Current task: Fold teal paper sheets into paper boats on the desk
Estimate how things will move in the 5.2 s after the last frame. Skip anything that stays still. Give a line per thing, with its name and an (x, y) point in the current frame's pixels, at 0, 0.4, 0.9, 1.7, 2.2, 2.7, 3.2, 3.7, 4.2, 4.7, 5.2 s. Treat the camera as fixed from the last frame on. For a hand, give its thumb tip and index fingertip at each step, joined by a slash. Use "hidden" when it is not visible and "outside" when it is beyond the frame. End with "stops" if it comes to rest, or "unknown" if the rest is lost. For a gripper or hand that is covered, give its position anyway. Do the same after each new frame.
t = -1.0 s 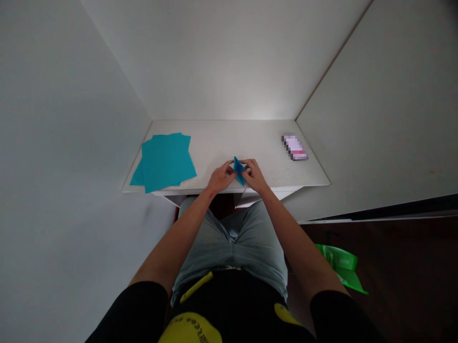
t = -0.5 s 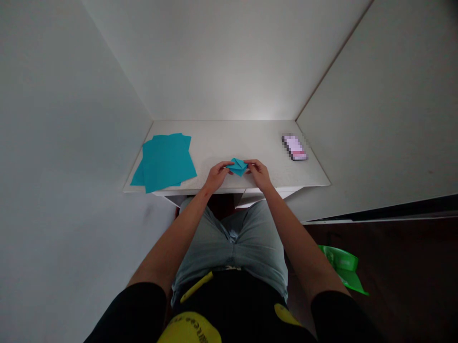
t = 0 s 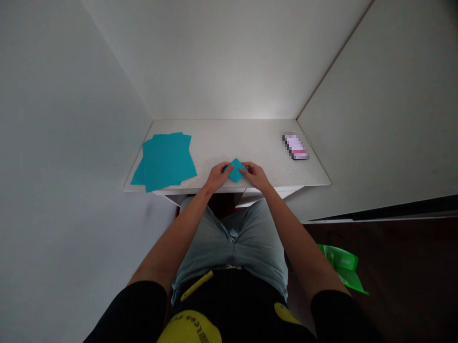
teal paper boat: (236, 171) (237, 164) (236, 165) (235, 165) (237, 168) (239, 173) (255, 161) (283, 139) stops
teal folding paper: (167, 162) (167, 162) (167, 162) (167, 162) (167, 162) (167, 162) (167, 162) (167, 162) (167, 162) (165, 160) (178, 136)
stack of teal paper sheets: (161, 160) (161, 160) (161, 160) (161, 160) (161, 160) (161, 160) (161, 160) (161, 160) (161, 160) (159, 160) (172, 137)
left hand: (234, 166)/(234, 165) (228, 161)/(228, 164) (231, 164)/(225, 161) (214, 154)/(221, 169) (220, 157)/(223, 175) (222, 158)/(224, 172) (219, 158)/(227, 163) (226, 160)/(230, 167) (196, 179)/(189, 165) (164, 182)/(169, 178) (161, 146)/(160, 149)
right hand: (239, 169)/(239, 166) (246, 162)/(246, 166) (249, 162)/(252, 164) (257, 158)/(255, 167) (272, 160)/(266, 162) (258, 175)/(255, 171) (275, 168)/(272, 170) (281, 154)/(284, 142) (251, 167)/(251, 163) (251, 167)/(251, 166) (252, 168)/(250, 167)

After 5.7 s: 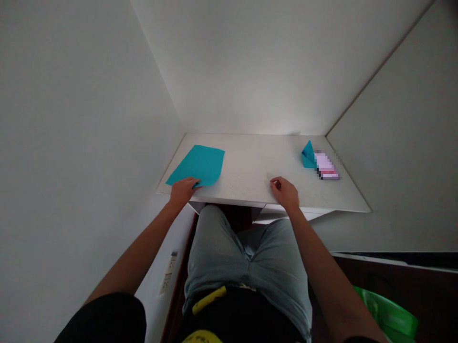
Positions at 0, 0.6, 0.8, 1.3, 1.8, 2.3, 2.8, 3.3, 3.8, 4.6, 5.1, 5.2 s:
teal folding paper: (200, 167) (210, 163) (216, 139) (235, 182) (237, 182) (243, 178) (253, 180) (254, 176) (257, 177) (257, 180) (254, 183) (254, 183)
left hand: (197, 187)/(201, 183) (204, 166)/(202, 170) (187, 133)/(193, 137) (211, 167)/(210, 170) (215, 166)/(208, 163) (231, 178)/(225, 168) (239, 178)/(237, 171) (236, 177)/(235, 175) (237, 176)/(237, 175) (238, 176)/(239, 174) (236, 173)/(239, 174) (236, 173)/(240, 174)
right hand: (272, 184)/(271, 182) (272, 184)/(271, 182) (272, 184)/(271, 182) (274, 179)/(274, 174) (261, 188)/(262, 179) (263, 185)/(266, 183) (270, 181)/(272, 178) (274, 183)/(274, 179) (275, 181)/(274, 179) (276, 181)/(274, 179) (272, 183)/(272, 182) (272, 183)/(271, 182)

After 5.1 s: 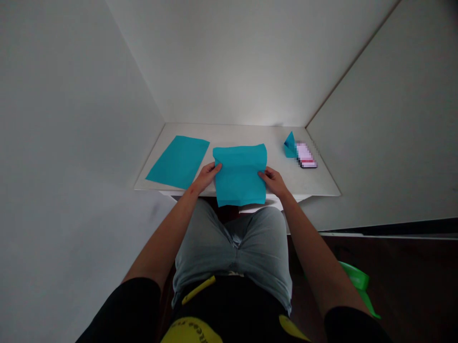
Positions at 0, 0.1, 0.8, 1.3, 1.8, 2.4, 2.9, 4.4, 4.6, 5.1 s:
teal folding paper: (240, 174) (240, 174) (248, 184) (266, 157) (237, 170) (235, 169) (244, 178) stops
left hand: (222, 164)/(226, 166) (222, 165)/(226, 166) (231, 174)/(230, 173) (226, 169)/(224, 162) (231, 175)/(234, 173) (235, 182)/(235, 172) (232, 191)/(238, 184) (234, 196)/(236, 183) (233, 190)/(235, 184) (232, 181)/(235, 178)
right hand: (258, 173)/(257, 173) (258, 174)/(257, 173) (265, 169)/(262, 167) (274, 162)/(272, 151) (243, 191)/(231, 184) (240, 182)/(237, 176) (252, 183)/(250, 179) (246, 195)/(250, 177) (248, 192)/(251, 179) (252, 186)/(251, 179)

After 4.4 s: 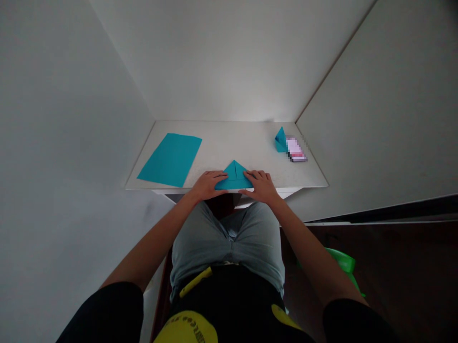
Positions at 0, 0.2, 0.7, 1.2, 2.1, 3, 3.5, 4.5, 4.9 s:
teal folding paper: (235, 176) (235, 175) (236, 174) (237, 172) (237, 172) (233, 187) (234, 183) (237, 183) (235, 179)
left hand: (228, 191)/(229, 179) (226, 185)/(228, 179) (225, 177)/(229, 173) (230, 181)/(237, 178) (221, 171)/(218, 173) (210, 189)/(218, 185) (217, 182)/(217, 170) (213, 182)/(222, 179) (218, 188)/(223, 180)
right hand: (239, 189)/(243, 172) (241, 186)/(243, 174) (245, 181)/(243, 174) (240, 183)/(234, 174) (253, 175)/(254, 175) (253, 189)/(246, 184) (250, 180)/(247, 171) (260, 174)/(254, 172) (220, 193)/(218, 177)

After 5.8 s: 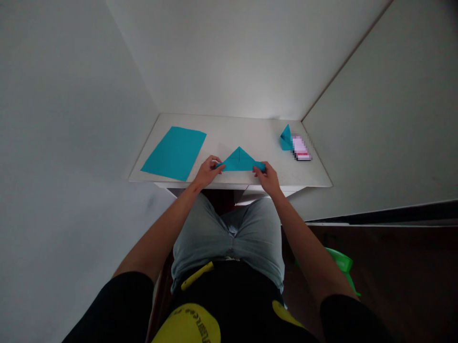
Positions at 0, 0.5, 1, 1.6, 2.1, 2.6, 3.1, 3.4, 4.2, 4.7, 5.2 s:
teal folding paper: (240, 161) (239, 159) (241, 161) (232, 165) (238, 170) (236, 174) (237, 177) (238, 171) (238, 176) (240, 176) (236, 159)
left hand: (226, 166)/(221, 164) (228, 169)/(224, 164) (227, 165)/(221, 167) (229, 173)/(224, 170) (229, 170)/(230, 169) (228, 173)/(237, 166) (228, 187)/(234, 174) (229, 174)/(230, 174) (229, 181)/(235, 173) (235, 187)/(235, 175) (227, 159)/(229, 158)
right hand: (253, 167)/(255, 167) (253, 165)/(255, 161) (253, 165)/(256, 158) (240, 170)/(234, 167) (247, 169)/(245, 167) (245, 173)/(237, 168) (244, 189)/(240, 174) (246, 177)/(244, 176) (244, 175)/(238, 170) (250, 181)/(249, 167) (243, 167)/(241, 162)

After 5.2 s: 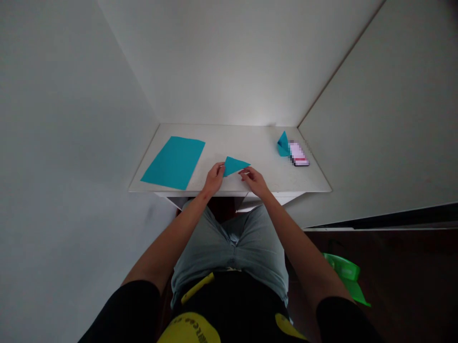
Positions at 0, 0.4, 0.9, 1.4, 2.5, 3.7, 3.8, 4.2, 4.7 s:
teal folding paper: (234, 166) (233, 170) (234, 171) (240, 178) (233, 172) stops
left hand: (226, 166)/(227, 165) (224, 166)/(225, 168) (226, 168)/(228, 161) (232, 176)/(235, 169) (233, 180)/(230, 171) (216, 161)/(214, 167) (221, 165)/(217, 165) (227, 170)/(224, 171) (213, 160)/(219, 167)
right hand: (241, 174)/(239, 168) (234, 179)/(234, 167) (234, 178)/(235, 163) (238, 175)/(236, 164) (240, 175)/(237, 171) (247, 165)/(251, 169) (247, 165)/(250, 169) (240, 172)/(246, 169) (254, 163)/(247, 169)

